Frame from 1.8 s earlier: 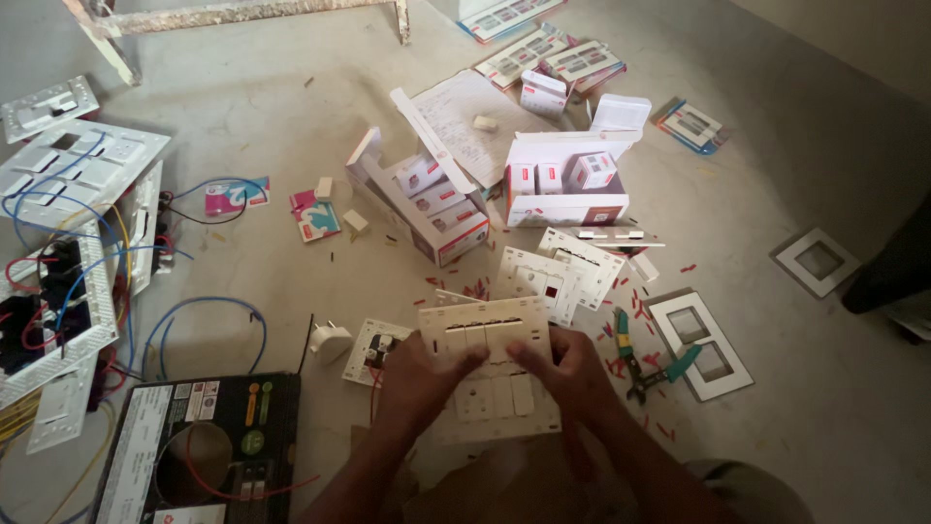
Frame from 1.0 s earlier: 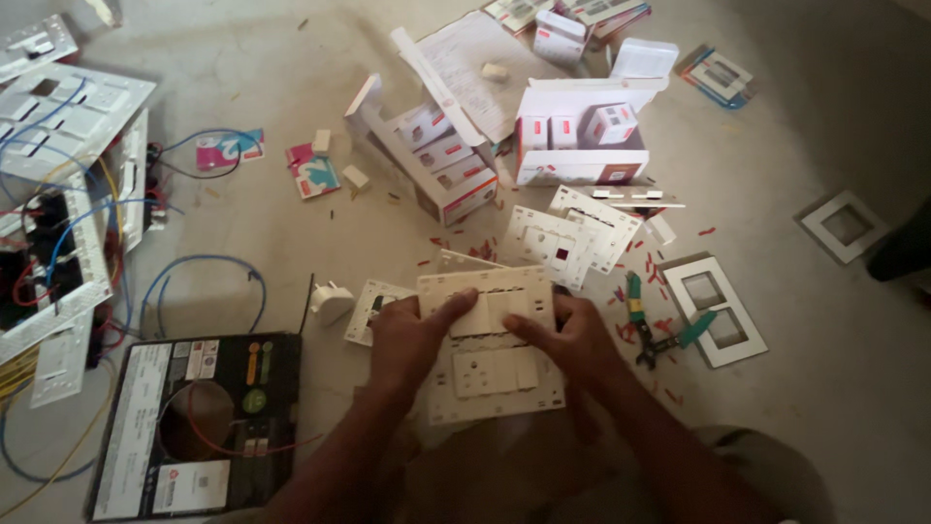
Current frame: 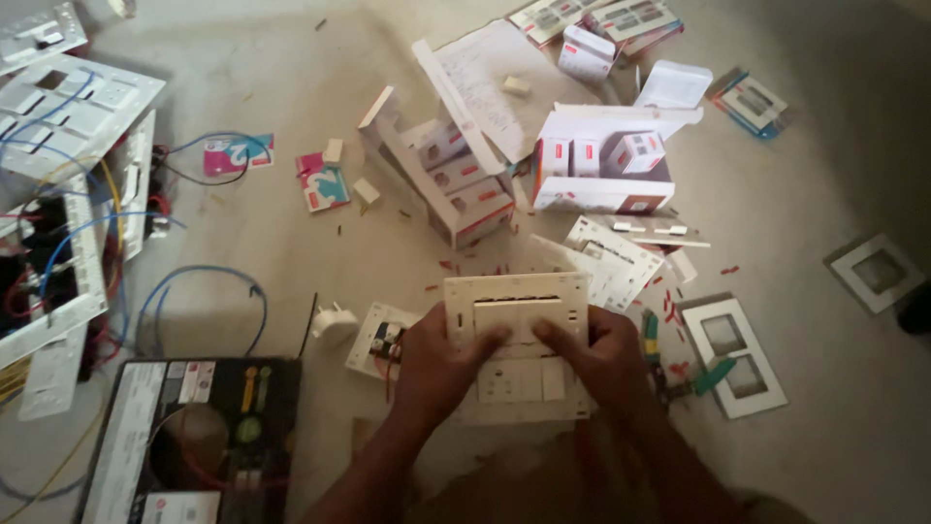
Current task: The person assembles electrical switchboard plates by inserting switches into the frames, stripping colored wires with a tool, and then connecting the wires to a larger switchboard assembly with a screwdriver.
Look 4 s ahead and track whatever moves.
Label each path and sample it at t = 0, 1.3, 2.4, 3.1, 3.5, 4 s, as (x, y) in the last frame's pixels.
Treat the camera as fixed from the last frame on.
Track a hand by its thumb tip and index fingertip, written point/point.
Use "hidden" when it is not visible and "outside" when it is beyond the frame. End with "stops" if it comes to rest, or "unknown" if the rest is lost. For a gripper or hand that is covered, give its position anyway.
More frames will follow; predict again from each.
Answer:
square white switch plate: (516, 348) (520, 287) (523, 304) (516, 344) (513, 356) (500, 374)
left hand: (502, 332)/(484, 311) (478, 345)/(473, 266) (493, 363)/(475, 281) (483, 325)/(479, 321) (487, 330)/(477, 318) (485, 332)/(468, 335)
right hand: (542, 330)/(548, 330) (566, 331)/(551, 282) (563, 317)/(551, 300) (564, 320)/(549, 325) (557, 319)/(544, 335) (531, 342)/(521, 346)

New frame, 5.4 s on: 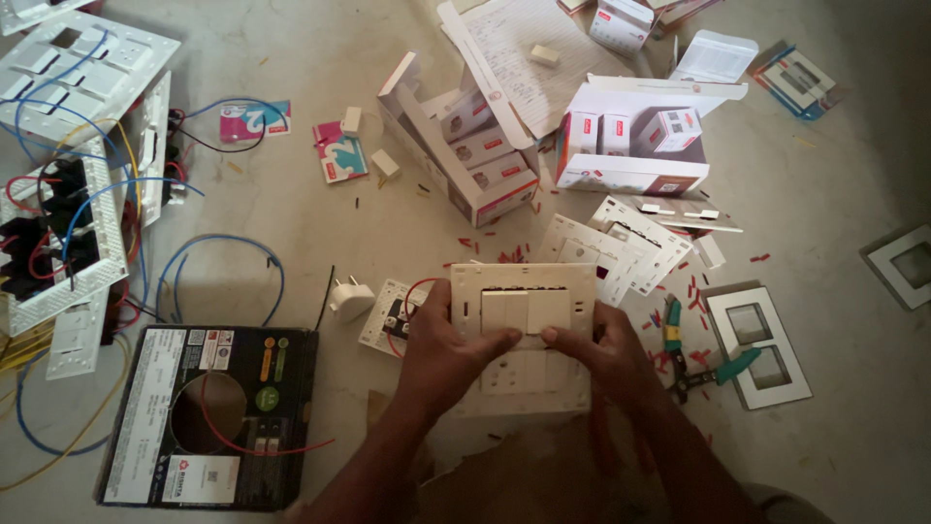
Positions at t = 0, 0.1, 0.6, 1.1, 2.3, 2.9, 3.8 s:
square white switch plate: (521, 339) (519, 339) (515, 347) (518, 352) (531, 348) (542, 339) (559, 337)
left hand: (515, 335)/(484, 294) (514, 329)/(484, 292) (497, 304)/(497, 304) (504, 313)/(496, 324) (523, 330)/(500, 306) (515, 273)/(510, 289) (547, 309)/(529, 284)
right hand: (552, 333)/(546, 319) (556, 334)/(547, 319) (551, 339)/(544, 325) (550, 325)/(543, 329) (558, 320)/(555, 316) (580, 325)/(567, 314) (620, 287)/(584, 314)

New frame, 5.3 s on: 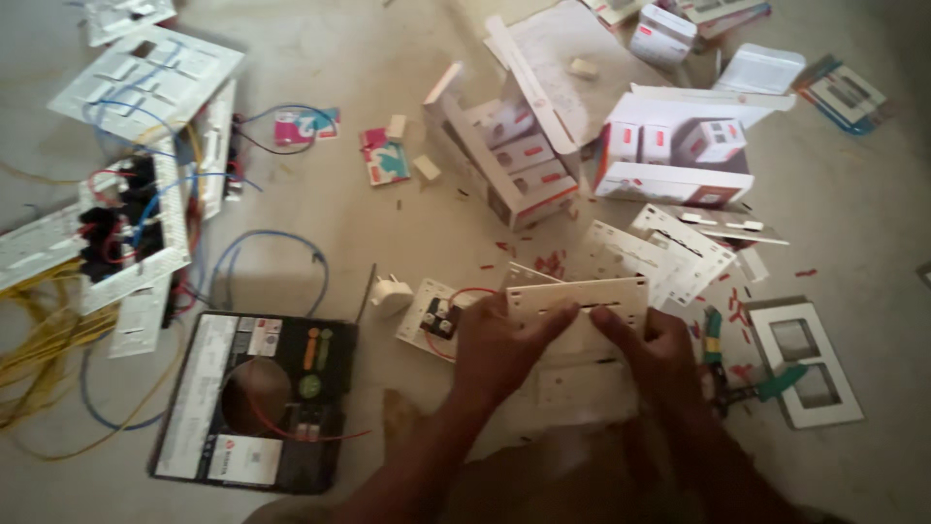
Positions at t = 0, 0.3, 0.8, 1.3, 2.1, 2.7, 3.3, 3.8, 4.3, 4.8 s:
square white switch plate: (577, 345) (576, 330) (554, 302) (459, 305) (407, 301) stops
wired switchboard with black modules: (131, 221) (131, 221) (131, 221) (161, 213) (225, 261) (257, 249) (298, 192) stops
white plate with two sockets and a switch: (215, 146) (215, 146) (215, 146) (215, 146) (204, 142) (367, 209) (424, 254) stops
long wired three-socket plate: (36, 247) (36, 247) (36, 247) (36, 247) (36, 247) (36, 247) (62, 239) (149, 178) (544, 356) (607, 277)
left hand: (569, 312)/(548, 304) (574, 314)/(523, 263) (298, 222)/(209, 188) (214, 269)/(151, 218) (229, 326)/(201, 267) (245, 313)/(220, 264) (115, 247)/(86, 229) (91, 184)/(106, 170) (547, 305)/(535, 271) (509, 281)/(524, 292)
right hand: (605, 319)/(602, 326) (631, 297)/(616, 318) (600, 319)/(606, 350) (509, 305)/(518, 332) (263, 172)/(307, 133) (467, 233)/(484, 237) (526, 393)/(536, 397) (516, 373)/(522, 380) (580, 350)/(582, 362) (619, 295)/(607, 326)

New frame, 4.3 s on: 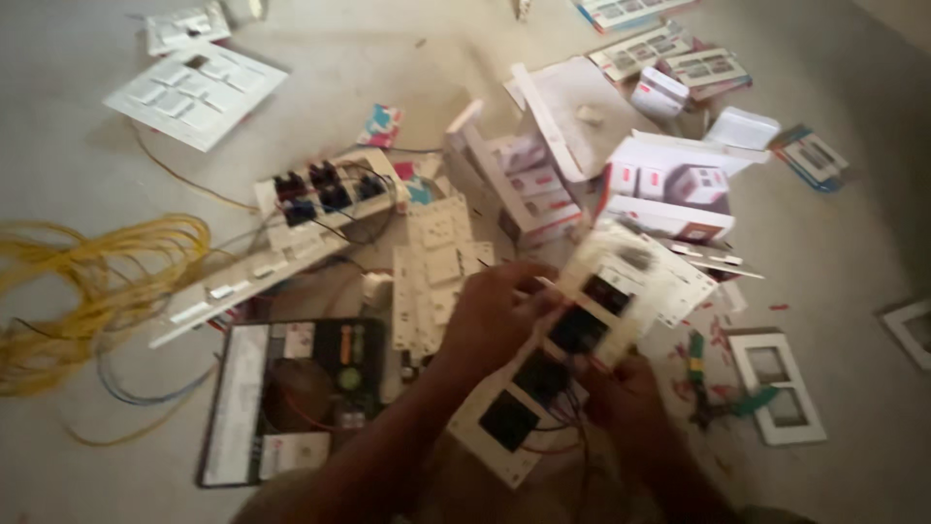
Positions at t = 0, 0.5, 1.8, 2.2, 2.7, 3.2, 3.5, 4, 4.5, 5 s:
long wired three-socket plate: (560, 349) (625, 283) (571, 281) (613, 328) (624, 373) (655, 420) (682, 417) (735, 388) (671, 326) (647, 315)
left hand: (565, 305)/(554, 277) (533, 282)/(542, 297) (472, 247)/(501, 271) (509, 278)/(511, 279) (531, 302)/(497, 281) (555, 345)/(543, 323) (572, 341)/(552, 310) (606, 360)/(588, 315) (564, 326)/(535, 286) (558, 328)/(527, 292)
right hand: (587, 356)/(587, 368) (624, 308)/(612, 335) (676, 302)/(684, 304) (694, 328)/(697, 330) (703, 378)/(715, 374) (718, 404)/(727, 396) (714, 402)/(734, 391) (772, 391)/(776, 372) (765, 331)/(716, 342) (701, 320)/(696, 340)

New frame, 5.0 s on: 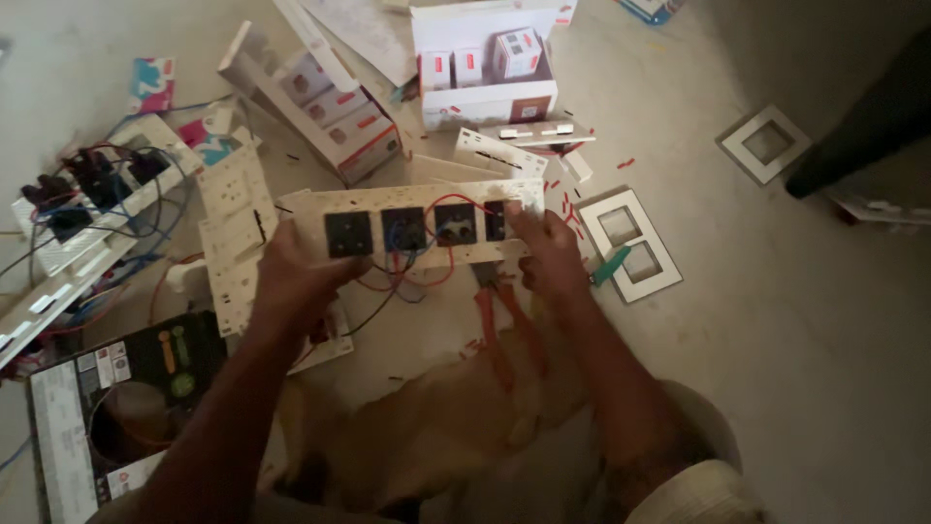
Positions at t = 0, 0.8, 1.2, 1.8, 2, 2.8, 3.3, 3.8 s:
long wired three-socket plate: (419, 227) (416, 231) (419, 233) (419, 231) (416, 231) (419, 220) (420, 225) (425, 331)
left hand: (363, 266)/(326, 237) (362, 264)/(334, 236) (361, 269)/(335, 251) (359, 246)/(330, 244) (358, 250)/(326, 249) (315, 254)/(299, 222) (310, 251)/(269, 187) (428, 321)/(419, 294)
right hand: (515, 207)/(524, 229) (510, 217)/(514, 221) (505, 219)/(507, 224) (499, 225)/(509, 228) (495, 229)/(505, 226) (513, 234)/(513, 201) (544, 229)/(542, 179) (513, 232)/(502, 202)

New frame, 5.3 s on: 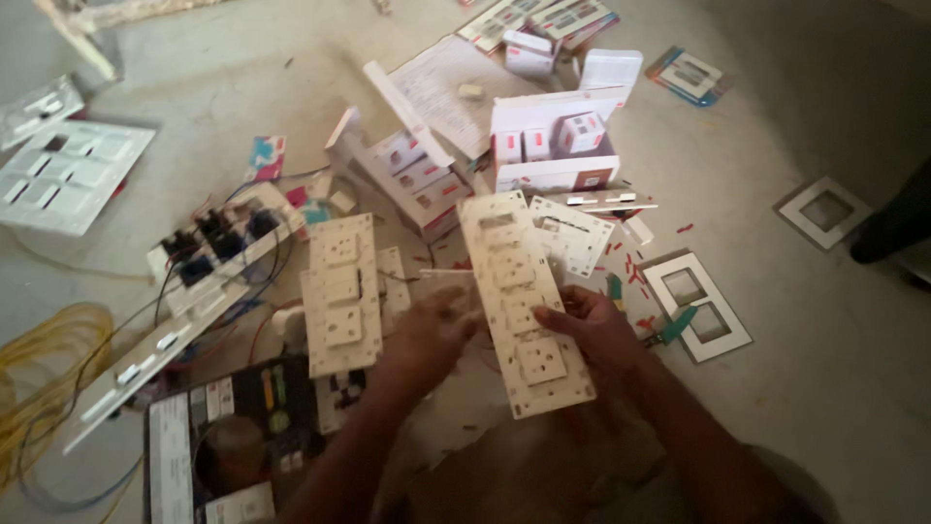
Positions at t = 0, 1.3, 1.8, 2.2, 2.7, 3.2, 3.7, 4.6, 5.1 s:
long wired three-socket plate: (524, 303) (527, 299) (524, 303) (508, 294) (505, 250) (485, 271) (512, 252) stops
left hand: (470, 314)/(459, 284) (538, 376)/(506, 310) (510, 308)/(447, 267) (449, 269)/(449, 258) (412, 266)/(386, 265) (428, 281)/(406, 267) (432, 276)/(418, 244) (448, 282)/(426, 251) (448, 283)/(424, 252)
right hand: (539, 312)/(533, 304) (543, 297)/(541, 295) (564, 302)/(553, 302) (594, 285)/(584, 294) (612, 261)/(601, 266) (586, 278)/(583, 278) (600, 272)/(599, 255) (595, 265)/(599, 256) (592, 267)/(596, 260)

